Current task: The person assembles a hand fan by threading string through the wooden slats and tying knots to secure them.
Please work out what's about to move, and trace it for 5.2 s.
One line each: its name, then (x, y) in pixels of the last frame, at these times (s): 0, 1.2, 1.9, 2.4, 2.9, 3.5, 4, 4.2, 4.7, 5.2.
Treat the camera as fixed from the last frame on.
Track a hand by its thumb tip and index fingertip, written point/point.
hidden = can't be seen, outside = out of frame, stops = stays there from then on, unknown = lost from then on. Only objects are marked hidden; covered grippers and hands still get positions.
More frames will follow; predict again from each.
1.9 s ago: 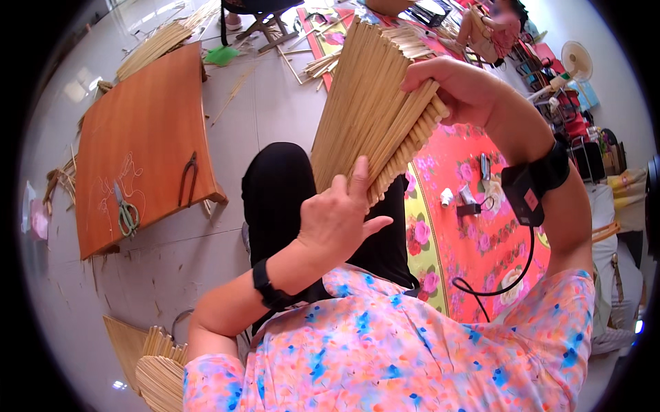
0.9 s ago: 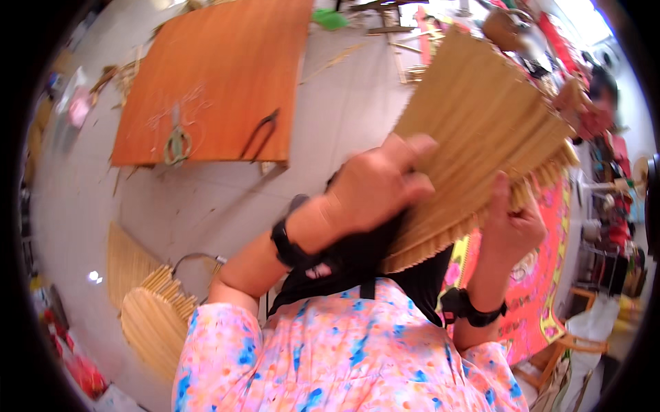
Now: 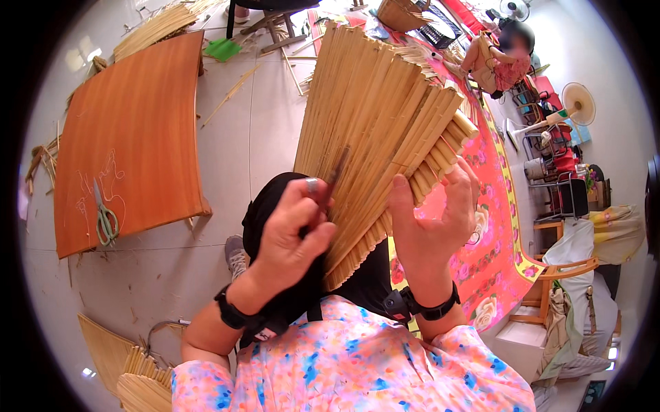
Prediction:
fan-shaped panel of wooden slats: (373, 139) (365, 126) (365, 124) (365, 123) (365, 135) stops
dark metal pliers: (330, 187) (353, 206) (361, 210) (367, 202) (324, 195) (326, 210) (168, 177) (166, 188) stops
long needle with white thread: hidden (360, 176) (356, 185) (365, 179) (321, 163) (339, 157) (370, 150) (372, 163) (368, 178) (366, 172)
left hand: (329, 225)/(331, 216) (351, 242)/(324, 252) (358, 247)/(349, 244) (367, 240)/(358, 234) (326, 239)/(309, 247) (328, 250)/(308, 248) (178, 185)/(164, 176) (207, 156)/(198, 140) (392, 188)/(394, 179) (386, 178)/(383, 171)
right hand: (397, 179)/(442, 160) (410, 143)/(422, 138) (406, 148)/(417, 141) (415, 147)/(423, 139) (445, 140)/(457, 136) (397, 166)/(398, 155) (417, 170)/(422, 166) (412, 178)/(418, 173) (405, 189)/(413, 181) (419, 186)/(430, 185)

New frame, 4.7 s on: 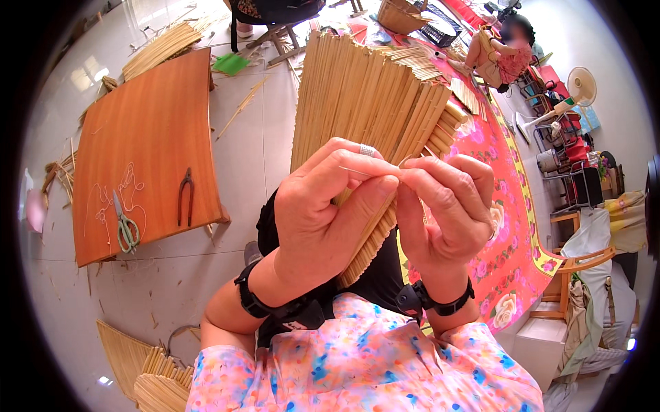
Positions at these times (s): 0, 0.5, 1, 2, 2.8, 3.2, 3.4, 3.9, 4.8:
fan-shaped panel of wooden slats: (366, 122) (366, 122) (366, 122) (386, 116) (365, 111) (361, 109) (361, 109) (353, 109) (359, 130)
long needle with white thread: (367, 173) (365, 167) (392, 168) (309, 171) (250, 160) (239, 143) (244, 143) (309, 162) (344, 168)
left hand: (388, 179)/(389, 172) (380, 171)/(380, 165) (368, 171)/(371, 169) (317, 159)/(293, 176) (276, 162)/(266, 175) (270, 158)/(261, 169) (262, 166)/(261, 122) (303, 161)/(310, 164) (292, 179)/(304, 161)
right hand: (403, 181)/(408, 173) (415, 177)/(423, 175) (439, 197)/(459, 173) (342, 203)/(378, 146) (336, 199)/(356, 144) (330, 203)/(352, 147) (327, 202)/(349, 147) (332, 183)/(360, 137) (357, 172)/(385, 165)

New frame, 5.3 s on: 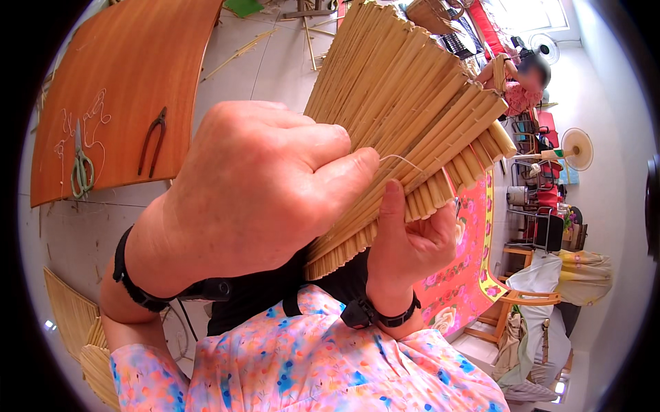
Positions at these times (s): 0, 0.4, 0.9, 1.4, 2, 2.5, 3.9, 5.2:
fan-shaped panel of wooden slats: (402, 118) (402, 118) (404, 119) (404, 118) (405, 123) (389, 110) (374, 104) (379, 111)
long needle with white thread: (392, 161) (391, 160) (392, 160) (392, 161) (393, 163) (338, 167) hidden hidden
left hand: (324, 179)/(363, 153) (326, 178)/(364, 153) (324, 184)/(366, 154) (324, 186)/(366, 155) (341, 177)/(377, 155) (306, 153)/(339, 139) (313, 154)/(324, 137) (324, 149)/(338, 122)
right hand: (386, 178)/(406, 195) (388, 177)/(406, 196) (384, 179)/(404, 198) (385, 179)/(405, 199) (376, 183)/(411, 171) (344, 209)/(404, 152) (334, 218)/(388, 152) (331, 212)/(397, 150)

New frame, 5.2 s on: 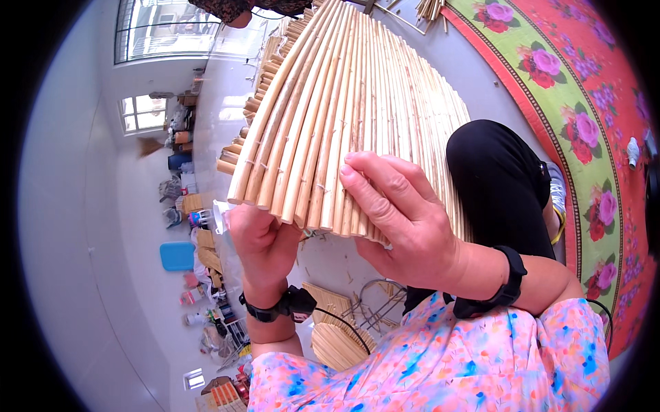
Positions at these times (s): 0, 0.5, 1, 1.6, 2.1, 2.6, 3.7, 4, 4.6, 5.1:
fan-shaped panel of wooden slats: (345, 124) (347, 122) (355, 100) (361, 115) (376, 34) (481, 110) (445, 146) (441, 145) (438, 149) (442, 156)
dark metal pliers: (339, 181) (339, 181) (339, 181) (339, 181) (339, 181) (339, 181) (339, 181) (339, 181) (342, 176) (427, 230)
long needle with white thread: hidden (365, 177) hidden hidden hidden (477, 88) (467, 197) (460, 199) (444, 203) (444, 203)
left hand: (300, 208)/(300, 185) (318, 198)/(283, 161) (216, 146)/(212, 126) (281, 91)/(285, 32) (353, 125)/(322, 95) (482, 164)/(475, 141) (497, 232)/(487, 185) (502, 234)/(484, 188) (357, 171)/(350, 172) (434, 251)/(437, 250)
right hand: (372, 224)/(345, 166) (372, 221)/(348, 167) (383, 194)/(354, 157) (384, 173)/(339, 141) (431, 100)/(435, 74) (496, 130)/(506, 108) (502, 160)/(526, 188) (497, 162)/(531, 191) (497, 162)/(536, 191) (485, 164)/(533, 185)

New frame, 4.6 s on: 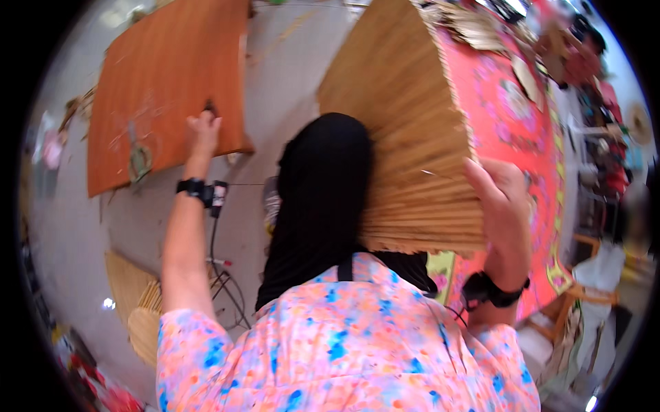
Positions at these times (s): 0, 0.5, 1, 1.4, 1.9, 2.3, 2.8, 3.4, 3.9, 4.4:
fan-shaped panel of wooden slats: (407, 129) (409, 135) (409, 132) (408, 133) (410, 136) (398, 110) stops
dark metal pliers: (208, 113) (386, 192) (418, 197) (419, 195) (405, 196) (387, 180) (398, 178) (401, 169) (409, 169) (421, 166)
long needle with white thread: (428, 172) (428, 172) (432, 169) (428, 171) (414, 174) (398, 154) (411, 153) (415, 134) (426, 141) (436, 140)
left hand: (223, 117)/(214, 115) (368, 218)/(368, 219) (409, 223)/(401, 219) (409, 215)/(402, 212) (383, 208)/(379, 212) (375, 198)/(372, 198) (381, 197)/(379, 191) (385, 190)/(380, 187) (393, 191)/(383, 191) (400, 190)/(388, 188)
right hand: (469, 161)/(479, 191) (464, 158)/(478, 186) (465, 156)/(474, 184) (465, 158)/(470, 185) (464, 157)/(474, 187) (467, 156)/(478, 134) (464, 149)/(466, 142) (451, 145)/(459, 144) (475, 139)/(479, 142) (489, 126)/(481, 132)

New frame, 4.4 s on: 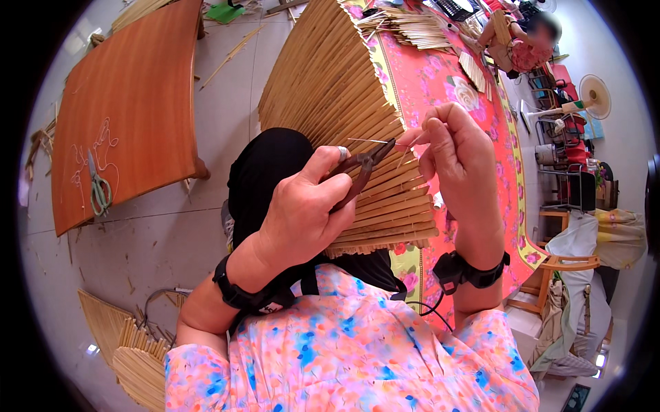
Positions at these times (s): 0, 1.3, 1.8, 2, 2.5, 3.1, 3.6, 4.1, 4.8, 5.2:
dark metal pliers: (359, 170) (158, 152) stops
long needle with white thread: (373, 141) (405, 146) (401, 154) (381, 150) (371, 183) (369, 178) (378, 161) (368, 136) (369, 146) (375, 145)
left hand: (347, 196)/(334, 196) (379, 173)/(392, 173) (383, 168)/(390, 167) (380, 148)/(382, 145) (370, 187)/(371, 179) (365, 153)/(374, 163) (359, 131)/(374, 146) (369, 132)/(377, 146) (366, 128)/(372, 141) (372, 129)/(380, 140)
right hand: (427, 118)/(420, 126) (414, 108)/(407, 121) (412, 109)/(408, 118) (427, 129)/(429, 141) (404, 153)/(405, 161) (407, 172)/(418, 186) (409, 164)/(423, 180) (406, 167)/(417, 178) (401, 180)/(411, 187) (407, 174)/(417, 190)

